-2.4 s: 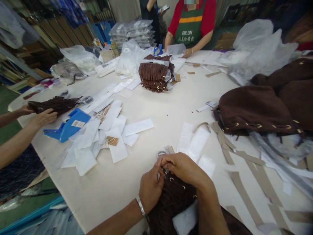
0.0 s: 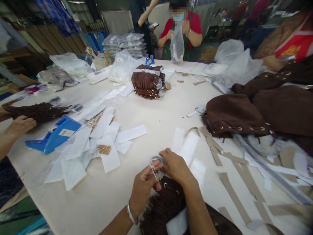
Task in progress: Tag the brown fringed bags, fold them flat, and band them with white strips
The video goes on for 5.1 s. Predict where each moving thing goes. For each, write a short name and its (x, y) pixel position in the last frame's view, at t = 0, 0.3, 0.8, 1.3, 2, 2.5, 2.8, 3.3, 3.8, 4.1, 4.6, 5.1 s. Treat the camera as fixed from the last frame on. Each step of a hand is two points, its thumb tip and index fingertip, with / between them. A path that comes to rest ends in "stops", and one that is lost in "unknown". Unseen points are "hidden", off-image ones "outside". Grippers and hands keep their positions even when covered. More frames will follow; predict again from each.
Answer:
brown fringed bag: (174, 211) (174, 211) (174, 211) (174, 211) (174, 211) (174, 211) (174, 211) outside (185, 217) (185, 213) (183, 208) (182, 216)
hang tag in clear sleeve: (163, 163) (165, 165) (165, 169) (156, 167) (148, 172) (139, 178) (135, 181) stops
coiled plastic-wrapped strap: (156, 161) (156, 161) (156, 161) (156, 161) (156, 161) (156, 161) (156, 161) (156, 161) (157, 157) (163, 159) (165, 153) (174, 160)
left hand: (160, 174)/(159, 162) (156, 174)/(156, 161) (154, 172)/(148, 156) (157, 169)/(153, 155) (150, 170)/(151, 163) unknown
right hand: (165, 164)/(161, 157) (168, 166)/(168, 164) (169, 168)/(168, 169) (164, 168)/(160, 169) (163, 162)/(164, 165) (165, 168)/(163, 170) (163, 167)/(161, 171) (155, 163)/(152, 152) (164, 159)/(157, 155) (167, 173)/(161, 164) (166, 169)/(164, 164) (171, 170)/(169, 167)

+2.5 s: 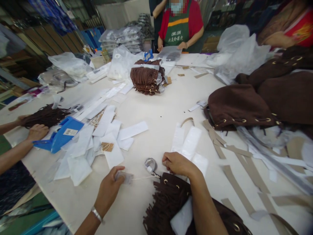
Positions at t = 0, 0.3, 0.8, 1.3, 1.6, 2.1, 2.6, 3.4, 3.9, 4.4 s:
brown fringed bag: (179, 208) (179, 208) outside (187, 208) (188, 205) (186, 200) (185, 208) (193, 206) (198, 206) (193, 217)
coiled plastic-wrapped strap: (151, 165) (151, 165) (151, 165) (161, 153) (168, 157) (169, 153) (176, 158) (179, 178) hidden hidden
right hand: (167, 163)/(165, 165) (165, 162)/(163, 166) (157, 158)/(154, 147) (166, 154)/(159, 150) (169, 168)/(163, 159) (168, 164)/(166, 158) (173, 164)/(172, 161) (186, 186)/(179, 177) (183, 187)/(179, 181) (202, 176)/(203, 177)

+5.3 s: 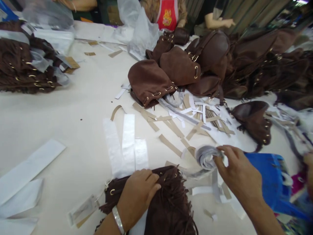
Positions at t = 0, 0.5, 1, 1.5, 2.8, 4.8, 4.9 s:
brown fringed bag: (147, 206) (144, 199) (146, 200) (147, 204) outside hidden hidden
coiled plastic-wrapped strap: (208, 157) (150, 168) hidden hidden hidden hidden hidden
left hand: (158, 185)/(160, 182) (159, 187)/(160, 184) (155, 181)/(156, 182) (152, 181)/(153, 179) outside unknown
right hand: (215, 155)/(215, 148) (153, 171)/(145, 168) (154, 176)/(146, 179) (159, 197)/(145, 186) outside unknown

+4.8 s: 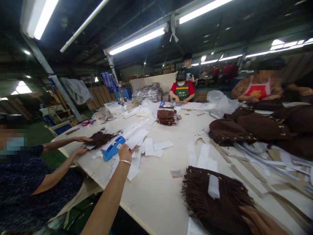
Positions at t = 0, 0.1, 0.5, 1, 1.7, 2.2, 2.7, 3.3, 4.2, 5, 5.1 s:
brown fringed bag: hidden hidden (231, 208) (224, 202) (222, 203) (224, 204) (226, 202) (228, 205) (226, 202) (212, 198) (212, 198)
white foam pad: (137, 139) (147, 142) outside outside outside outside outside outside outside hidden hidden
left hand: (129, 142)/(129, 140) (139, 149)/(139, 146) (217, 216)/(216, 201) (214, 217)/(219, 211) (205, 222)/(221, 222) outside/(232, 224) outside/(236, 229) (221, 234)/(240, 233) (234, 224)/(231, 226) (228, 217)/(226, 217) (225, 216)/(224, 215)

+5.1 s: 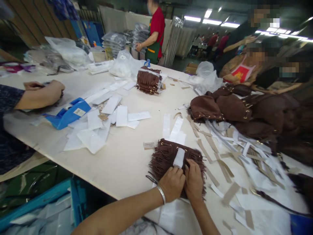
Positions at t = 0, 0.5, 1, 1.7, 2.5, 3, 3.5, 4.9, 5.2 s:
left hand: (184, 182)/(183, 181) (150, 172)/(155, 160) (148, 168)/(152, 165) (160, 154)/(159, 155) (154, 152)/(155, 154) (166, 159)/(177, 153) (152, 147)/(158, 144) (184, 188)/(189, 182) (182, 188)/(185, 185)
right hand: (192, 167)/(191, 159) (187, 167)/(186, 162) (186, 167)/(186, 162) (187, 167)/(187, 162) (188, 167)/(187, 161) (188, 168)/(187, 162) (188, 168)/(187, 162) (186, 168)/(178, 157) (192, 171)/(183, 160)

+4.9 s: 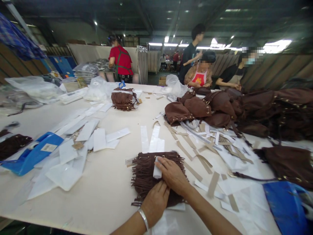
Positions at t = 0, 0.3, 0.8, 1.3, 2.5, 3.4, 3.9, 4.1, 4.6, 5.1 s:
translucent white strip: (158, 226) (158, 226) (158, 226) (158, 226) outside outside outside outside outside outside
left hand: (167, 194)/(171, 186) (165, 194)/(168, 190) (162, 193)/(165, 179) (164, 200)/(164, 183) (153, 217)/(164, 183) (157, 217)/(164, 187) (157, 212)/(167, 191) (157, 215)/(167, 191) (155, 208)/(166, 189) (156, 200)/(165, 187)
right hand: (165, 172)/(155, 164) (171, 173)/(161, 165) (168, 185)/(162, 174) outside outside/(176, 227) outside outside outside outside outside

